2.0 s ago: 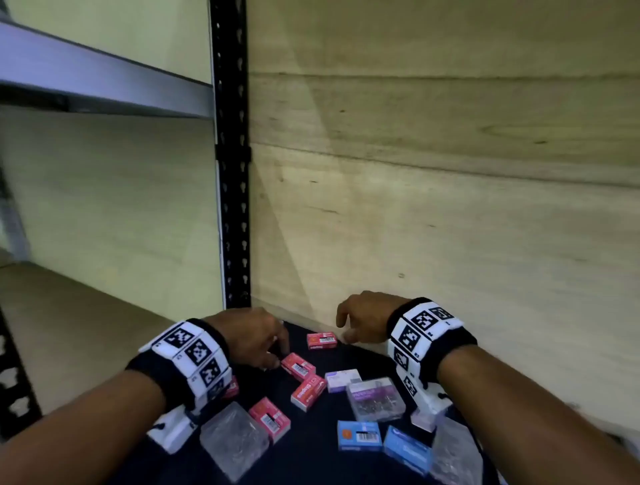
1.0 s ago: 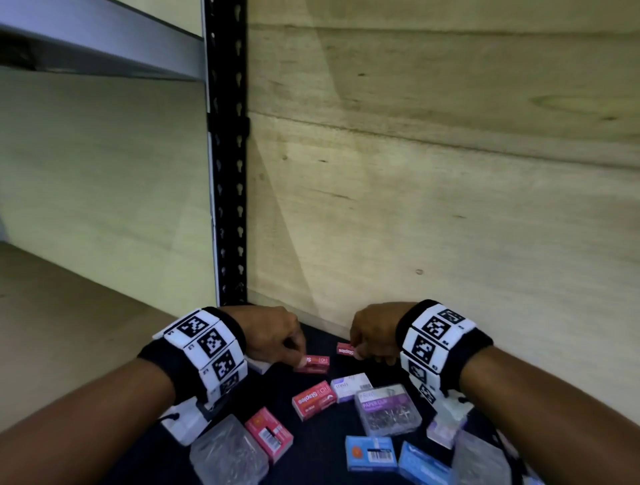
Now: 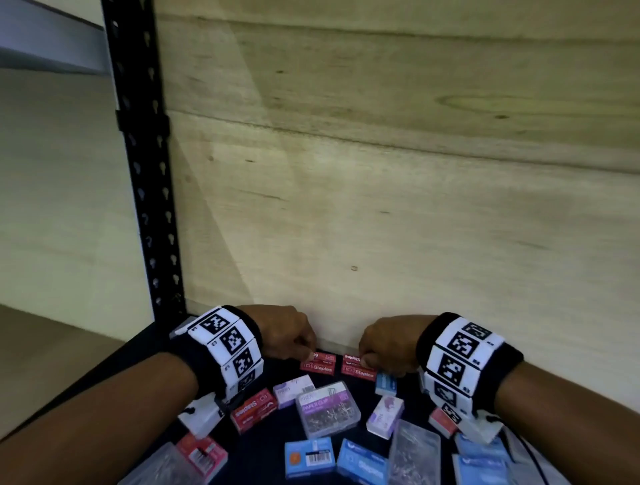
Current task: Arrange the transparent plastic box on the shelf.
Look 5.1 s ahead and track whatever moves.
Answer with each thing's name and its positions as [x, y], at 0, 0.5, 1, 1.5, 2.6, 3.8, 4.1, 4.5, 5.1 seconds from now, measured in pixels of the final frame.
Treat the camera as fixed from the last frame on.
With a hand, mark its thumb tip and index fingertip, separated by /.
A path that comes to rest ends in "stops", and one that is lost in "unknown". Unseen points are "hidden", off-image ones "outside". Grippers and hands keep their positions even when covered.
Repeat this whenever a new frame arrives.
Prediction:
red staple box: [359, 368] [377, 372] hidden hidden hidden hidden hidden [377, 378] [377, 378]
clear paper clip box: hidden hidden [201, 338] [203, 337] [225, 333] [215, 326] stops
clear paper clip box: [327, 409] [327, 409] [327, 407] [334, 407] [273, 339] [264, 336] [264, 334] [263, 326] [263, 326]
left hand: [313, 355]/[315, 356] [320, 348]/[317, 345] [187, 341]/[208, 324] [195, 347]/[213, 325] [223, 317]/[226, 321] [193, 316]/[211, 289] [190, 326]/[203, 306] [225, 385]/[234, 366] outside/[316, 474]
right hand: [364, 356]/[382, 366] [380, 356]/[397, 363] [331, 427]/[326, 387] [344, 435]/[327, 387] [269, 337]/[280, 316] [266, 329]/[277, 320] [268, 335]/[274, 309] [332, 386]/[327, 356] outside/[393, 453]

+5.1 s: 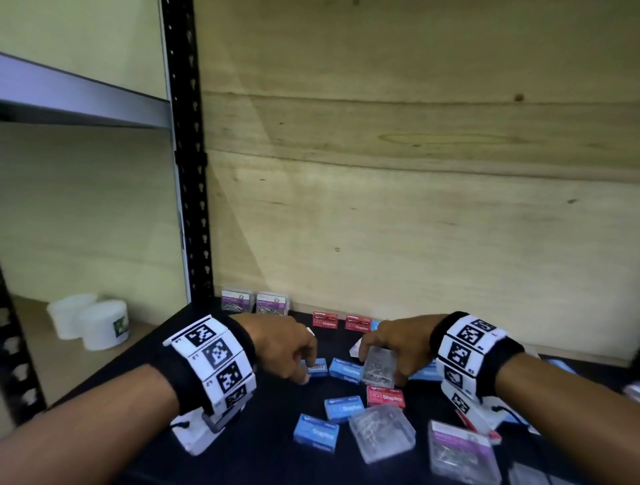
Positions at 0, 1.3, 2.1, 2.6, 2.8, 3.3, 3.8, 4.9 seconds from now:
clear paper clip box: hidden [228, 399] [229, 387] [224, 323] [221, 313] [226, 311] [231, 310] [238, 306]
clear paper clip box: [380, 366] [305, 384] [302, 379] [287, 325] [283, 314] [267, 313] stops
left hand: [313, 379]/[314, 365] [239, 402]/[242, 398] [234, 394]/[231, 384] [219, 323]/[226, 315] [215, 309]/[222, 300] [220, 304]/[230, 294] [223, 302]/[236, 292] [223, 335]/[231, 322]
right hand: [400, 385]/[365, 360] [271, 372]/[309, 371] [290, 390]/[321, 377] [292, 326]/[302, 321] [287, 315]/[298, 309] [271, 311]/[281, 302] [268, 313]/[279, 300] [307, 338]/[304, 325]

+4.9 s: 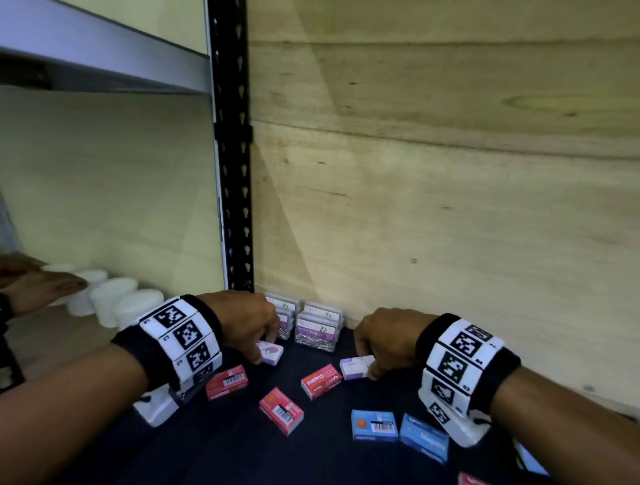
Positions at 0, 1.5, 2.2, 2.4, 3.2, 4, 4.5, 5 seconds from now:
small white and purple box: [268, 352] outside outside outside outside outside hidden hidden
small white and purple box: [357, 367] outside outside outside outside hidden hidden hidden
clear paper clip box: hidden hidden hidden outside outside outside [599, 399] [347, 344]
clear paper clip box: hidden outside outside outside outside outside outside [459, 371]
left hand: [264, 357]/[274, 340] outside outside outside outside outside [624, 409]/[606, 386] [360, 348]/[364, 332]
right hand: [368, 375]/[364, 354] outside outside outside outside outside outside [463, 367]/[460, 346]

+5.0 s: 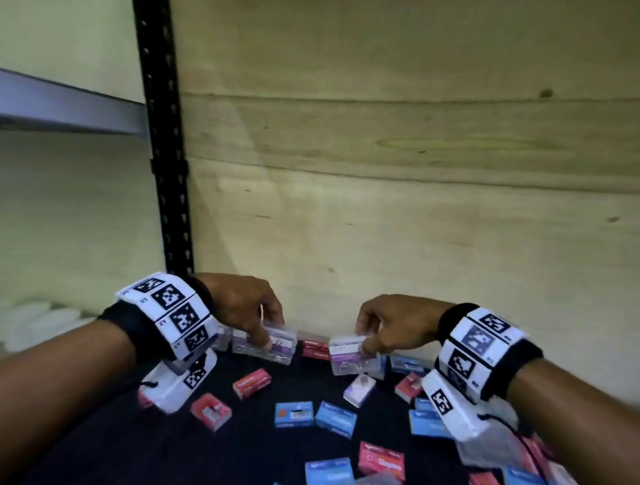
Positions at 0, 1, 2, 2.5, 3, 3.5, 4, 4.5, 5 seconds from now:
clear paper clip box: [265, 343] [188, 355] [191, 350] [185, 346] stops
clear paper clip box: [357, 356] [236, 354] stops
red staple box: [145, 397] [145, 397] [145, 397] [152, 391] [164, 391] [248, 376] [294, 369] stops
red staple box: [252, 383] [252, 383] [252, 383] [251, 384] [248, 387] [303, 383] [334, 367] stops
red staple box: [211, 411] [211, 411] [211, 411] [211, 411] [211, 411] [211, 411] [211, 411] [211, 411] [228, 408]
left hand: [274, 344]/[281, 332] [181, 353]/[199, 337] [183, 351]/[198, 326] [168, 399]/[153, 385] [174, 405]/[162, 388] [249, 389]/[238, 371] [291, 381]/[286, 361] [235, 382]/[251, 370] [218, 412]/[235, 396]
right hand: [358, 351]/[359, 336] [236, 351]/[246, 336] [235, 354]/[247, 341] [259, 382]/[265, 367] [256, 392]/[258, 373] [317, 391]/[321, 374] [345, 379]/[365, 362] [337, 366]/[355, 356] [368, 447]/[368, 424]

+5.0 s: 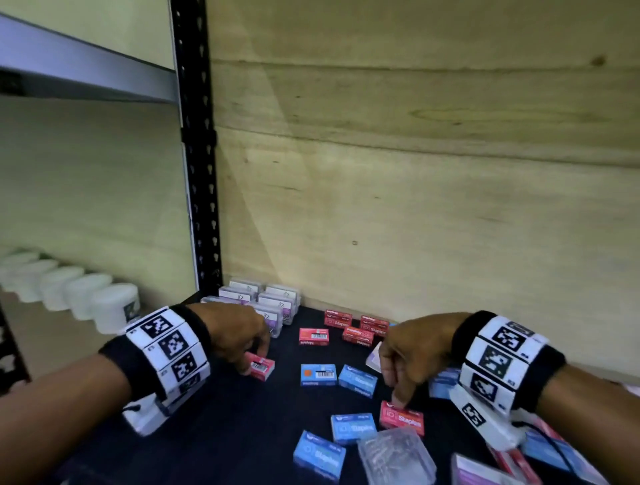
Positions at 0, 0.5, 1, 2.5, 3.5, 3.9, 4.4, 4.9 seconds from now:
red staple box: [259, 366] [302, 348] [309, 348] hidden hidden hidden hidden hidden
clear paper clip box: [396, 459] [396, 459] [396, 459] [396, 459] [414, 433] [410, 425] [408, 420] [406, 411]
clear paper clip box: hidden hidden hidden [502, 407] [504, 406] [504, 390] [505, 415] [501, 406]
left hand: [251, 369]/[265, 356] [300, 354]/[302, 339] [303, 351]/[304, 336] [406, 381]/[391, 364] [440, 435]/[432, 428] [446, 420]/[428, 421] [425, 432]/[421, 408] [423, 422]/[421, 400]
right hand: [393, 406]/[392, 387] [385, 418]/[395, 402] [390, 409]/[401, 396] [446, 359]/[443, 346] [498, 415]/[481, 386] [505, 381]/[483, 378] [503, 419]/[490, 387] [498, 416]/[481, 388]

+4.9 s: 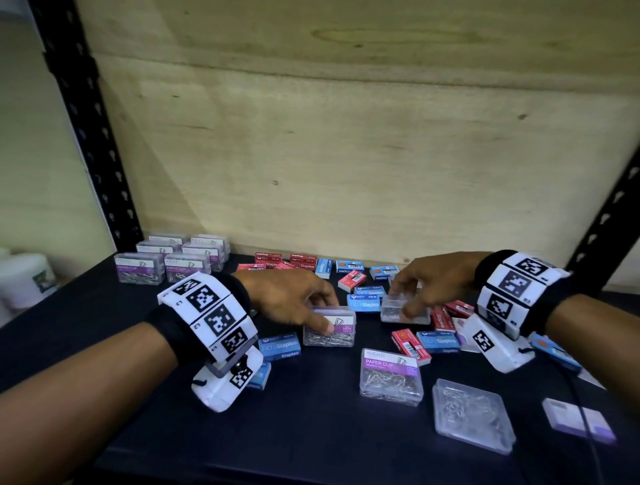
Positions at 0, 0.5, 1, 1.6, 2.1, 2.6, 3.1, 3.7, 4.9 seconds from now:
clear paper clip box: [329, 327] [239, 289] [121, 298] [125, 295] [123, 291] [124, 287] [127, 286] [120, 284] hidden
clear paper clip box: [405, 308] [321, 271] [182, 283] [159, 290] [157, 288] [154, 286] [156, 286] [151, 286] [187, 293]
left hand: [336, 329]/[337, 314] [242, 291]/[250, 277] [116, 302]/[130, 286] [101, 298]/[106, 281] [100, 285]/[108, 271] [104, 285]/[111, 270] [109, 282]/[115, 268] [109, 294]/[105, 268] [407, 387]/[395, 363]
right hand: [400, 315]/[391, 298] [309, 246]/[329, 272] [188, 286]/[193, 276] [168, 298]/[185, 278] [177, 296]/[203, 287] [175, 297]/[196, 298] [176, 298]/[200, 292] [185, 301]/[200, 267] [480, 417]/[465, 369]

